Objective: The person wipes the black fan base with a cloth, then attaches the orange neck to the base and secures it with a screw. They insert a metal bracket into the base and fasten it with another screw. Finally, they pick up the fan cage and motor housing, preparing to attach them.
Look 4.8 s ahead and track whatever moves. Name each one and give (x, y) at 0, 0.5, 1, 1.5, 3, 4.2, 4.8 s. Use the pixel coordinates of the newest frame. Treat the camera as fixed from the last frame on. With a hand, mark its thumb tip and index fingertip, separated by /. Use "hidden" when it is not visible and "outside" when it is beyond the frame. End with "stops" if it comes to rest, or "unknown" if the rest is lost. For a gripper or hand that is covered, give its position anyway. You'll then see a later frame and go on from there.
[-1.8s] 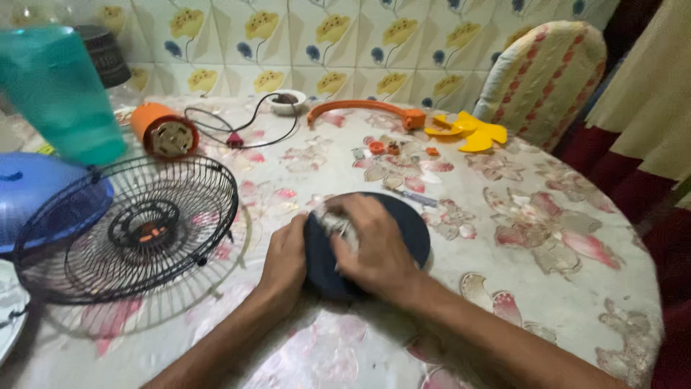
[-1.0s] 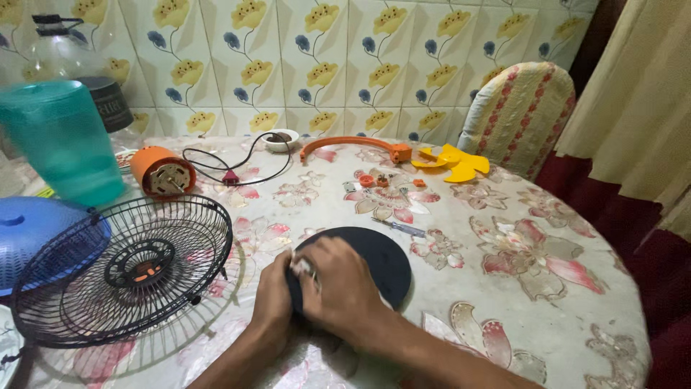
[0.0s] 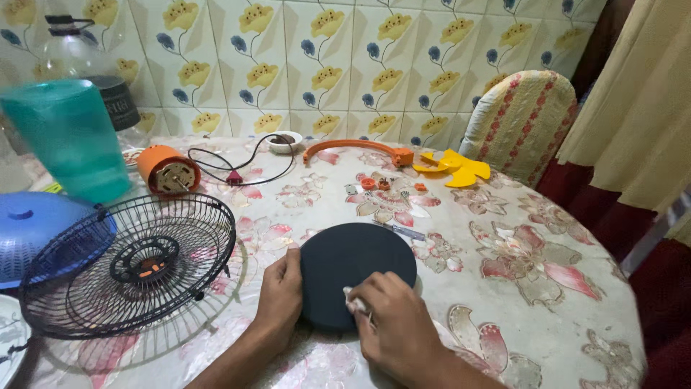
black oval fan base: (357, 276) (357, 273) (359, 274) (360, 272) (351, 276) (355, 252) (345, 263)
off-white cloth: (355, 301) (356, 295) (363, 324) (375, 328) (352, 247) (407, 270) (328, 291)
left hand: (293, 247)/(321, 264) (296, 245)/(321, 266) (297, 247)/(321, 262) (297, 245)/(323, 261) (298, 251)/(323, 271) (324, 250)/(318, 252) (338, 261)/(321, 264)
right hand: (358, 311)/(355, 304) (371, 310)/(364, 292) (378, 340)/(366, 327) (393, 338)/(379, 329) (367, 235)/(372, 226) (421, 223)/(423, 208) (384, 215)/(373, 217)

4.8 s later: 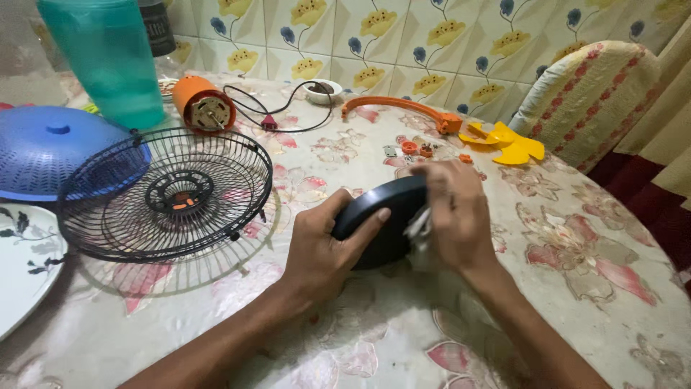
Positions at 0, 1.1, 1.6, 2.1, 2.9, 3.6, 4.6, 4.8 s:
black oval fan base: (387, 221) (374, 165) (384, 204) (410, 191) (365, 219) (389, 292) (409, 334) (395, 314)
off-white cloth: hidden hidden hidden hidden (565, 254) (549, 253) stops
curved orange fan neck: (401, 103) (401, 103) (401, 103) (401, 103) (401, 103) (401, 103) (482, 63) (520, 61)
left hand: (381, 217)/(361, 219) (353, 169)/(353, 159) (372, 210)/(360, 179) (381, 221)/(376, 213) (316, 192)/(327, 198) (347, 277)/(330, 256) (308, 371)/(311, 318) (346, 365)/(331, 246)
right hand: (438, 175)/(421, 177) (435, 185)/(439, 173) (427, 222)/(427, 197) (455, 184)/(457, 168) (532, 214)/(560, 195) (481, 139)/(495, 125) (505, 123)/(485, 131) (472, 163)/(440, 170)

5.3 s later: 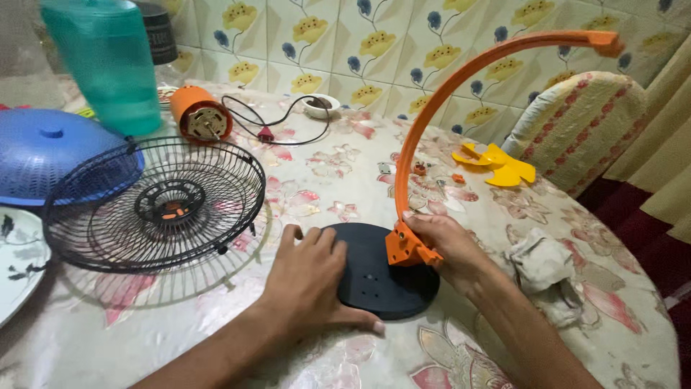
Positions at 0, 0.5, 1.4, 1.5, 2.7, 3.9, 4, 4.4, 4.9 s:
black oval fan base: (376, 270) (383, 262) (384, 259) (386, 257) (395, 277) (408, 291) (409, 294) (400, 292) (400, 292)
curved orange fan neck: (459, 78) (424, 116) (476, 136) (469, 133) (495, 110) (479, 130) (477, 135) (478, 124) (475, 112)
left hand: (374, 339)/(328, 260) (354, 314)/(356, 238) (354, 307)/(350, 234) (353, 304)/(348, 231) (416, 358)/(350, 282) (408, 287)/(387, 237) (406, 275)/(388, 240) (410, 282)/(392, 246) (402, 272)/(385, 240)
right hand: (406, 217)/(397, 232) (391, 227)/(391, 224) (406, 218)/(401, 215) (406, 220)/(399, 216) (452, 204)/(444, 190) (417, 217)/(407, 215) (414, 222)/(408, 220) (407, 226)/(410, 236) (413, 222)/(410, 225)

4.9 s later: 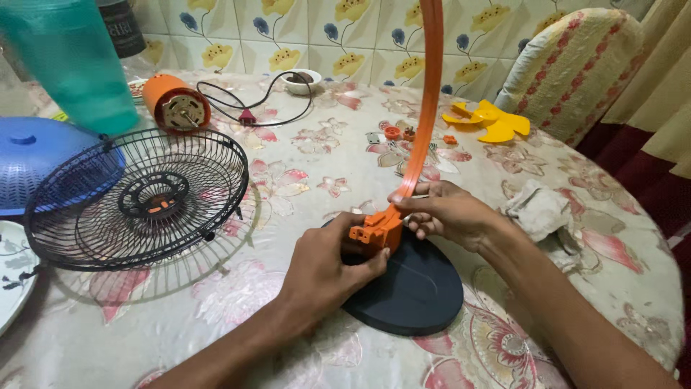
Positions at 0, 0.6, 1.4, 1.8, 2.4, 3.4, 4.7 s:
curved orange fan neck: (433, 76) (474, 127) (502, 160) (419, 185) (401, 53) (403, 82) (446, 55)
left hand: (386, 256)/(368, 224) (327, 193)/(337, 186) (358, 197)/(350, 164) (372, 209)/(366, 187) (369, 203)/(361, 174) (380, 244)/(388, 207) (392, 239)/(384, 198)
right hand: (398, 202)/(397, 205) (383, 195)/(383, 196) (442, 206)/(433, 183) (383, 220)/(376, 191) (394, 237)/(377, 198) (403, 214)/(400, 204) (404, 288)/(421, 244)

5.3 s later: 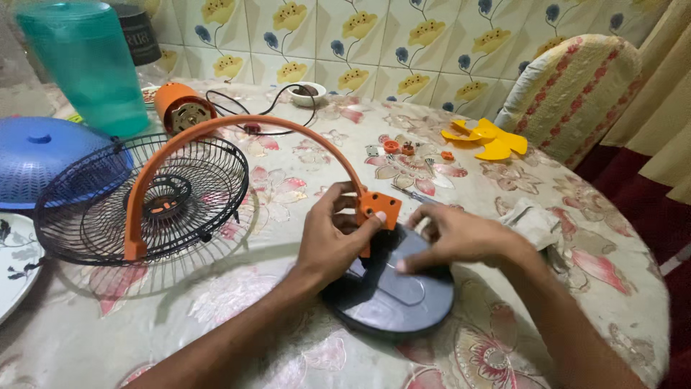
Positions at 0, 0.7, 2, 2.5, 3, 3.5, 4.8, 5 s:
black oval fan base: (387, 279) (421, 198) (413, 160) (417, 186) (392, 184) (382, 126) (311, 78) (311, 97)
curved orange fan neck: (243, 119) (292, 6) (301, 23) (328, 75) (340, 68) (315, 41) (278, 21) (284, 33)
left hand: (383, 216)/(367, 190) (391, 164)/(390, 105) (401, 150)/(396, 106) (405, 158)/(397, 132) (375, 136)/(374, 68) (355, 81)/(375, 45) (299, 76)/(316, 47) (297, 89)/(308, 68)
right hand: (399, 269)/(412, 233) (460, 164)/(443, 165) (443, 168)/(437, 137) (428, 183)/(423, 150) (390, 214)/(394, 139) (425, 109)/(471, 48) (349, 69)/(367, 54) (354, 82)/(377, 69)

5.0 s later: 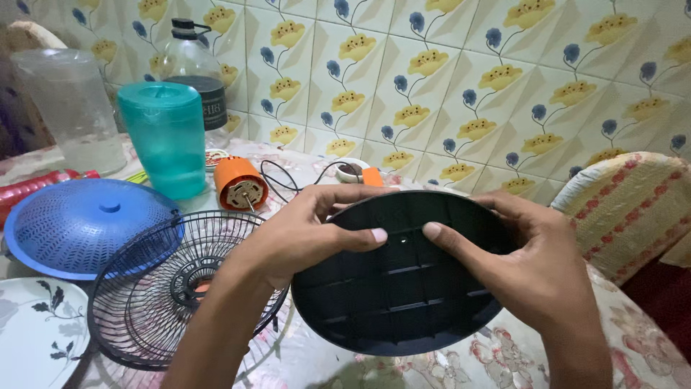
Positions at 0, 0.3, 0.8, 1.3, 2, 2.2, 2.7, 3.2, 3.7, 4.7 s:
black oval fan base: (404, 272) (408, 271) (406, 272) (404, 267) (381, 239) (377, 232) (382, 236) (387, 243) (393, 249) (411, 266)
curved orange fan neck: (371, 176) (376, 176) (378, 178) (378, 177) (365, 164) (363, 165) (359, 167) (354, 170) (352, 172) (365, 177)
left hand: (381, 240)/(387, 204) (383, 240)/(390, 215) (384, 242)/(392, 215) (383, 237)/(390, 214) (356, 214)/(361, 194) (348, 211)/(353, 191) (352, 214)/(360, 194) (357, 220)/(366, 198) (369, 226)/(378, 209) (407, 241)/(418, 209)
right hand: (436, 231)/(456, 212) (439, 230)/(457, 220) (435, 232)/(454, 218) (468, 217)/(465, 206) (499, 273)/(494, 262) (495, 275)/(487, 259) (441, 263)/(448, 251) (456, 246)/(465, 225) (501, 208)/(498, 199) (431, 222)/(426, 210)

